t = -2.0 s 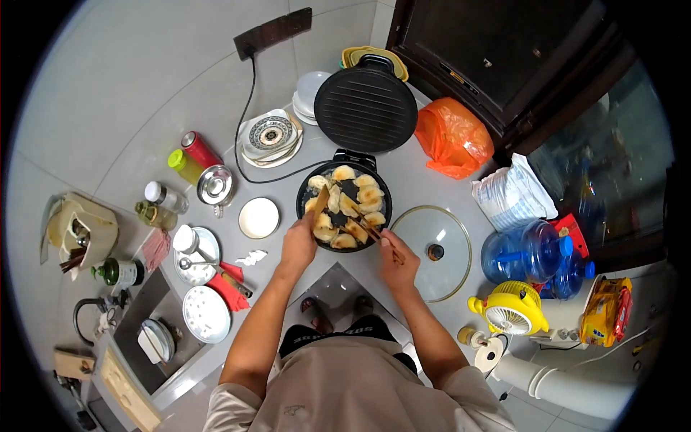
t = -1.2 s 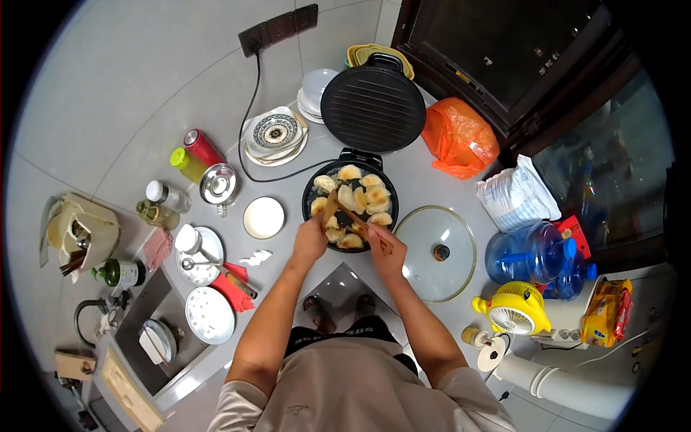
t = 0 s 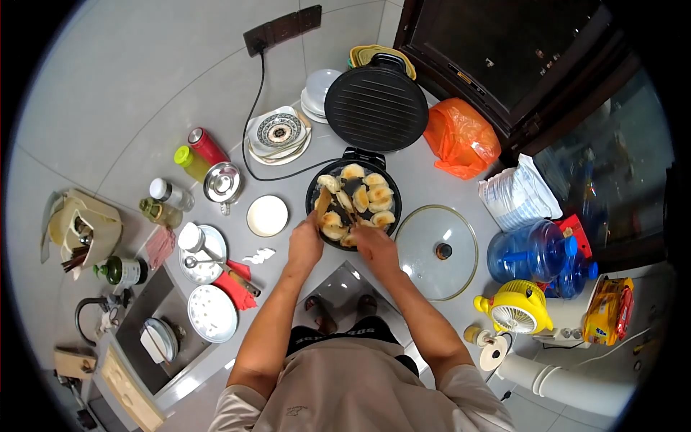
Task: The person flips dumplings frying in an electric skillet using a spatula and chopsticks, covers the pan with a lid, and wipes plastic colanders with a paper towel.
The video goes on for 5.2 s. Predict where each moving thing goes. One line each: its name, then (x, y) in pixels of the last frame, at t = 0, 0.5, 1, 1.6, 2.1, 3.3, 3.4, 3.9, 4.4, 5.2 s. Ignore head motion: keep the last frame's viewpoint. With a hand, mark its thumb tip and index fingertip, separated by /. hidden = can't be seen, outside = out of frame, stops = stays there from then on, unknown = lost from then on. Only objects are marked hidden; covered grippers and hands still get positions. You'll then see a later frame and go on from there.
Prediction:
wooden spatula: (322, 204) (325, 210) (326, 215) (310, 193) (313, 191) (329, 187) (327, 185) (305, 210) (304, 221) (325, 229)
pair of brown chopsticks: (357, 224) (356, 237) (359, 243) (371, 198) (352, 199) (380, 193) (379, 201) (368, 231) (348, 258) (395, 252)
left hand: (315, 232)/(316, 211) (315, 236)/(322, 217) (314, 241)/(320, 220) (307, 216)/(309, 198) (311, 211)/(311, 196) (321, 210)/(325, 192) (321, 210)/(324, 191) (296, 237)/(299, 218) (296, 249)/(297, 229) (313, 259)/(318, 237)
right hand: (360, 242)/(357, 231) (370, 266)/(361, 254) (368, 270)/(362, 261) (388, 198)/(384, 194) (367, 211)/(366, 203) (383, 197)/(380, 189) (380, 204)/(377, 197) (379, 237)/(376, 227) (360, 271)/(354, 261) (405, 263)/(403, 252)

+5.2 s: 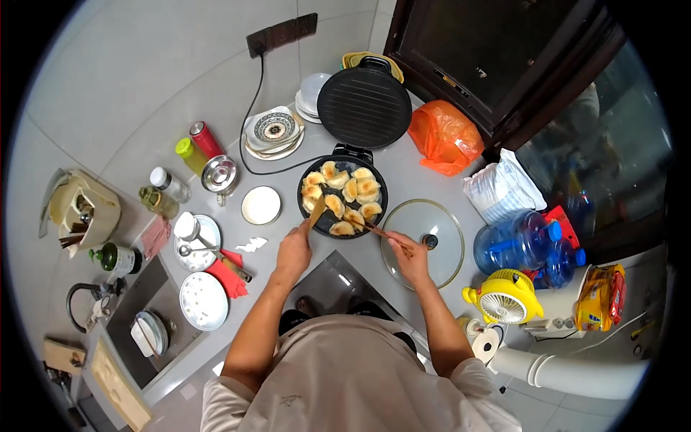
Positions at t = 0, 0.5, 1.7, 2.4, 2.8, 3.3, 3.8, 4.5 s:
wooden spatula: (315, 213) (330, 213) (345, 207) (344, 210) (352, 201) (344, 201) (337, 196) (331, 187)
pair of brown chopsticks: (380, 233) (401, 219) (386, 230) (397, 208) (392, 199) (392, 213) (386, 193) (386, 193)
left hand: (303, 240)/(308, 220) (317, 242)/(322, 221) (332, 238)/(339, 215) (332, 239)/(339, 217) (342, 228)/(346, 210) (335, 227)/(339, 207) (329, 228)/(332, 203) (325, 215)/(327, 193)
right hand: (390, 243)/(388, 233) (403, 229)/(402, 219) (393, 246)/(392, 239) (405, 217)/(404, 210) (398, 211)/(397, 203) (399, 227)/(399, 220) (389, 199)/(389, 194) (389, 193)/(388, 189)

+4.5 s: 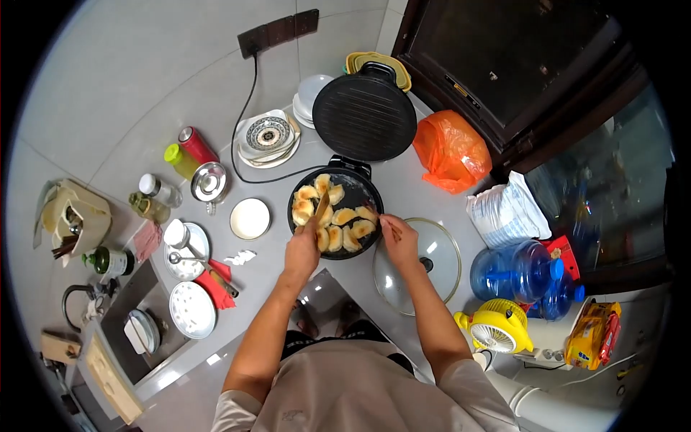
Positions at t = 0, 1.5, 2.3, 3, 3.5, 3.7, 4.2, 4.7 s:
wooden spatula: (321, 210) (340, 181) (357, 199) (322, 189) (153, 282) (119, 328) (133, 346) (152, 295)
pair of brown chopsticks: (380, 220) (406, 222) (395, 230) (375, 221) (197, 285) (136, 335) (131, 339) (178, 317)
left hand: (313, 239)/(316, 216) (324, 180)/(331, 178) (344, 201)/(348, 201) (308, 208)/(312, 199) (160, 307)/(156, 292) (130, 346)/(123, 337) (141, 362)/(139, 354) (153, 317)/(150, 307)
right hand: (382, 221)/(383, 215) (412, 231)/(414, 226) (400, 240)/(402, 235) (387, 237)/(386, 229) (214, 293)/(211, 285) (149, 339)/(144, 333) (139, 344)/(136, 339) (183, 328)/(178, 319)

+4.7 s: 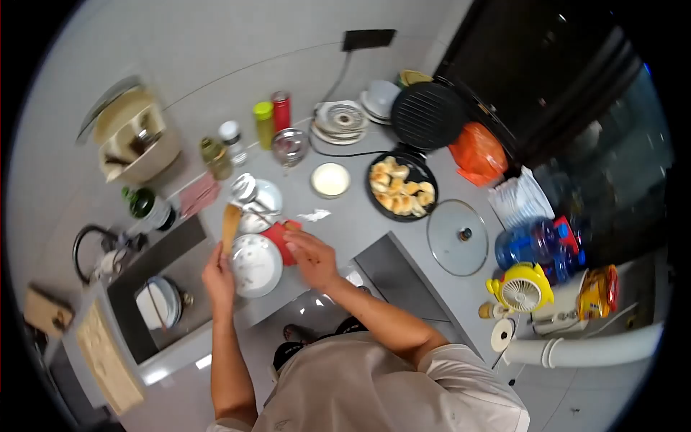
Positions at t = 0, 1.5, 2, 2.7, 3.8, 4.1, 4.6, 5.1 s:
wooden spatula: (229, 229) (394, 159) (391, 160) (407, 159) (423, 174) (425, 172) (412, 164) (414, 161)
pair of brown chopsticks: (289, 234) (444, 169) (448, 178) (461, 186) (460, 183) (463, 188) (459, 184) (457, 178)
left hand: (223, 255)/(220, 244) (389, 182)/(390, 166) (386, 180)/(387, 167) (399, 159)/(399, 158) (413, 172)/(415, 174) (414, 173)/(416, 173) (399, 169)/(400, 168) (404, 165)/(406, 164)
right hand: (291, 248)/(288, 237) (447, 177)/(446, 173) (451, 181)/(449, 177) (461, 190)/(462, 184) (463, 192)/(464, 187) (467, 199)/(468, 193) (465, 192)/(465, 188) (459, 178)/(458, 175)

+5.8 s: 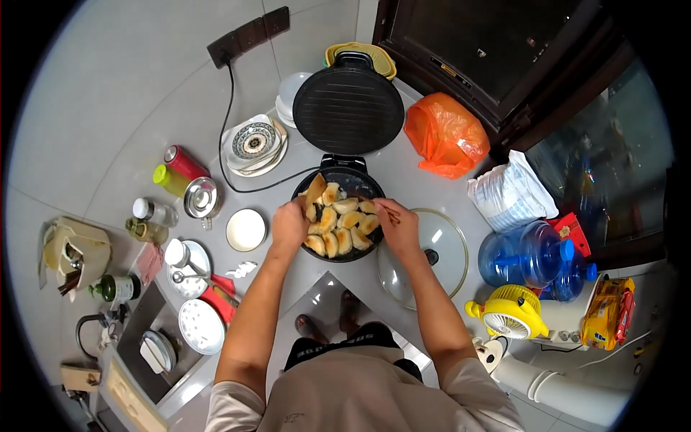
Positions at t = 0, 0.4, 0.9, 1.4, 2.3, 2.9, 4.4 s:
wooden spatula: (313, 192) (319, 191) (293, 197) (286, 213) (282, 233) (292, 245) (314, 229)
pair of brown chopsticks: (379, 208) (378, 210) (359, 206) (338, 216) (320, 243) (336, 277) (376, 250)
left hand: (304, 213)/(308, 200) (308, 213)/(312, 201) (285, 217)/(286, 206) (277, 231)/(279, 222) (273, 256)/(275, 241) (281, 264)/(284, 252) (300, 250)/(303, 238)
right hand: (377, 208)/(375, 202) (377, 210)/(374, 202) (360, 214)/(356, 205) (342, 226)/(340, 218) (330, 263)/(329, 256) (342, 297)/(343, 290) (384, 257)/(385, 248)

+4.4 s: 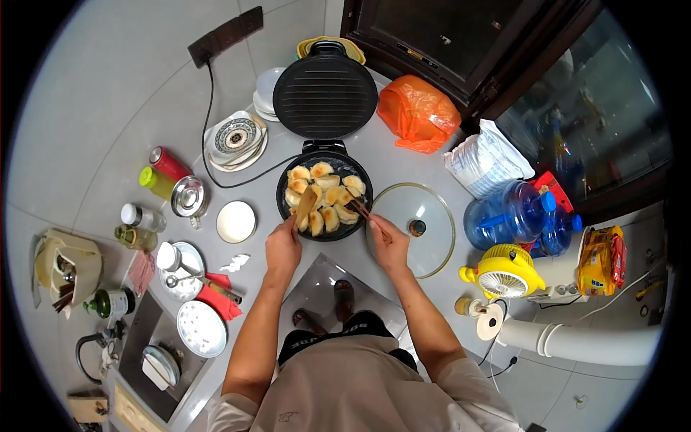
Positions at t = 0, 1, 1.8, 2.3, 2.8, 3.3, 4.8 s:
wooden spatula: (304, 206) (312, 200) (321, 189) (311, 185) (235, 239) (219, 233) (224, 227)
pair of brown chopsticks: (367, 217) (388, 206) (376, 190) (355, 189) (284, 230) (242, 214) (242, 224)
left hand: (294, 228)/(295, 216) (300, 225)/(304, 210) (310, 213)/(312, 199) (302, 211)/(302, 193) (234, 266)/(238, 263) (229, 246)/(228, 246) (359, 246)/(363, 239)
right hand: (375, 223)/(375, 215) (396, 210)/(395, 204) (381, 194)/(379, 186) (362, 195)/(360, 187) (291, 252)/(283, 245) (251, 245)/(240, 239) (425, 233)/(429, 225)

